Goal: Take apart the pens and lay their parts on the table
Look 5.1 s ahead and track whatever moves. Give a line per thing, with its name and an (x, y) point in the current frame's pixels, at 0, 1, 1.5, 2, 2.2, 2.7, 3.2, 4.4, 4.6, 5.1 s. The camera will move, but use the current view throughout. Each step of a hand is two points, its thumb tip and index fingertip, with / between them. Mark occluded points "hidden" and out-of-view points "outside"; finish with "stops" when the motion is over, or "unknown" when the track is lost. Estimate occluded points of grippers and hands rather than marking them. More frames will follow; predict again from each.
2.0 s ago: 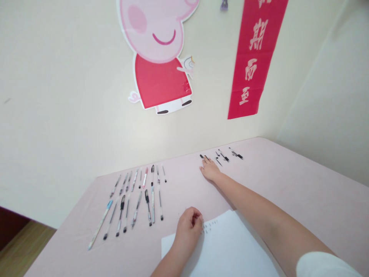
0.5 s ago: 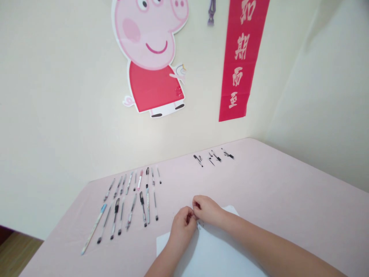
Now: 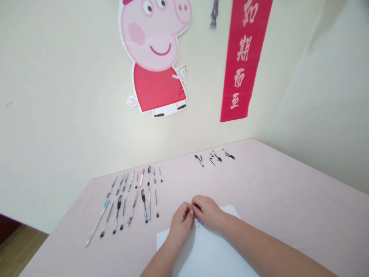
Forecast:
clear pen barrel: (160, 174) (160, 172) (169, 179) (174, 183) (178, 183) (192, 214) (190, 226) (186, 231) (186, 231) (190, 231)
left hand: (193, 211)/(192, 215) (173, 184)/(166, 180) (178, 190)/(173, 193) (171, 190)/(172, 188) (173, 190)/(176, 185) (198, 208)/(198, 208) (194, 204)/(196, 212) stops
right hand: (193, 207)/(194, 211) (193, 207)/(192, 210) (193, 206)/(191, 209) (193, 206)/(192, 209) (193, 205)/(192, 208) (195, 192)/(194, 196) (192, 198)/(190, 202) (190, 200)/(189, 204) stops

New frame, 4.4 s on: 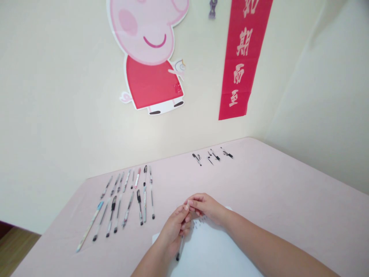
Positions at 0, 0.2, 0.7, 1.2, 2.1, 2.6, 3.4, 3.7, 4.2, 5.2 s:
clear pen barrel: (182, 235) (182, 235) (186, 234) (182, 236) (187, 218) (187, 218) (195, 217) (188, 204) (179, 202) (177, 204)
left hand: (191, 205)/(191, 212) (191, 205)/(191, 211) (191, 206)/(192, 212) (191, 205)/(192, 212) (192, 205)/(193, 210) (193, 204)/(193, 210) (199, 205)/(199, 208) (192, 205)/(192, 211) (182, 206)/(186, 204) (177, 196)/(182, 197)
right hand: (187, 202)/(185, 206) (188, 202)/(185, 205) (187, 201)/(184, 207) (188, 202)/(186, 207) (191, 193)/(188, 203) (192, 191)/(188, 200) (193, 193)/(191, 201) (193, 190)/(188, 194) (187, 204)/(189, 207) (184, 207)/(187, 220)

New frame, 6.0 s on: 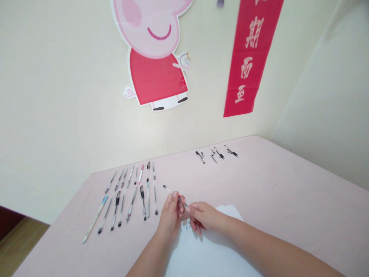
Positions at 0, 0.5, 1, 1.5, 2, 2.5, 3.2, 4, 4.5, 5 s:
clear pen barrel: (180, 201) (177, 198) (159, 195) (175, 196) (177, 198) (180, 200) (178, 198) stops
left hand: (177, 192)/(180, 198) (177, 192)/(180, 198) (161, 187)/(163, 193) (176, 192)/(181, 192) (181, 200)/(183, 193) (183, 204)/(184, 192) (186, 199)/(186, 192) (183, 196)/(183, 194) stops
right hand: (184, 208)/(188, 221) (189, 209)/(192, 217) (192, 210)/(195, 215) (198, 198)/(192, 191) (197, 200)/(194, 196) (195, 195)/(199, 207) (194, 191)/(197, 203) (194, 193)/(196, 204) stops

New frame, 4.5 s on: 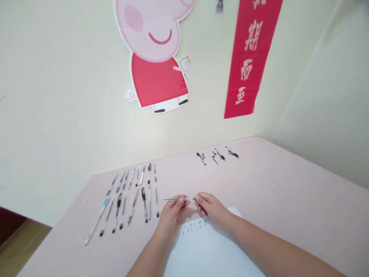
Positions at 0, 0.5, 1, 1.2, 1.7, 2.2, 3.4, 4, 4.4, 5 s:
right hand: (195, 195)/(198, 206) (195, 197)/(199, 207) (193, 200)/(197, 204) (195, 196)/(195, 205) (193, 200)/(196, 203) (192, 201)/(196, 202) (193, 202)/(196, 202) (194, 201)/(196, 203) (194, 199)/(195, 203) (196, 199)/(197, 198)

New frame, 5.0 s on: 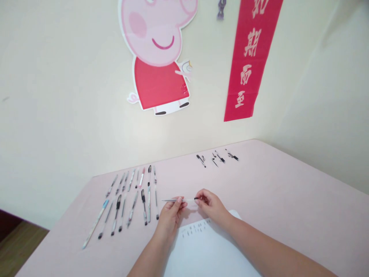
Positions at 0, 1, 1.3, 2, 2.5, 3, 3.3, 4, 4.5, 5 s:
clear pen barrel: (179, 200) (179, 200) (177, 200) (166, 196) (163, 200) (184, 208) (188, 212) hidden hidden hidden
small black pen end plug: (197, 199) (196, 198) (196, 198) (200, 192) (204, 190) (202, 195) (198, 198) (195, 209) (190, 212) (187, 210)
left hand: (182, 198)/(181, 198) (183, 199)/(183, 198) (183, 198)/(182, 198) (164, 194)/(165, 194) (164, 197)/(164, 196) (192, 209)/(189, 212) (189, 207)/(192, 210) (192, 207)/(191, 214) (188, 204)/(187, 210) (190, 214)/(192, 213)
right hand: (196, 202)/(197, 200) (194, 202)/(197, 200) (196, 201)/(197, 200) (199, 195)/(201, 193) (204, 193)/(205, 191) (205, 197)/(203, 196) (201, 201)/(198, 200) (199, 211)/(195, 210) (197, 212)/(192, 204) (198, 208)/(194, 201)

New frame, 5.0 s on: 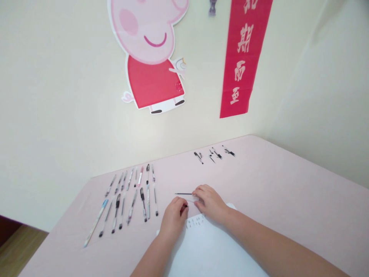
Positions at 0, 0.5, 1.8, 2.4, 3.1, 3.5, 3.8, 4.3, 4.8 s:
black ink refill: (184, 193) (184, 194) (185, 182) (189, 164) (191, 166) (189, 163) (189, 159) (189, 157) (189, 156)
small black pen end plug: (185, 205) (185, 203) hidden hidden (190, 171) (189, 167) (188, 163) (188, 161) (188, 158)
left hand: (188, 209)/(190, 208) (187, 206)/(186, 202) (175, 199)/(174, 199) (182, 205)/(183, 206) stops
right hand: (196, 203)/(192, 197) (196, 202)/(191, 198) (188, 189)/(187, 183) (189, 167)/(192, 167) (195, 185)/(191, 175) (187, 179)/(188, 170) (185, 172)/(188, 165) unknown

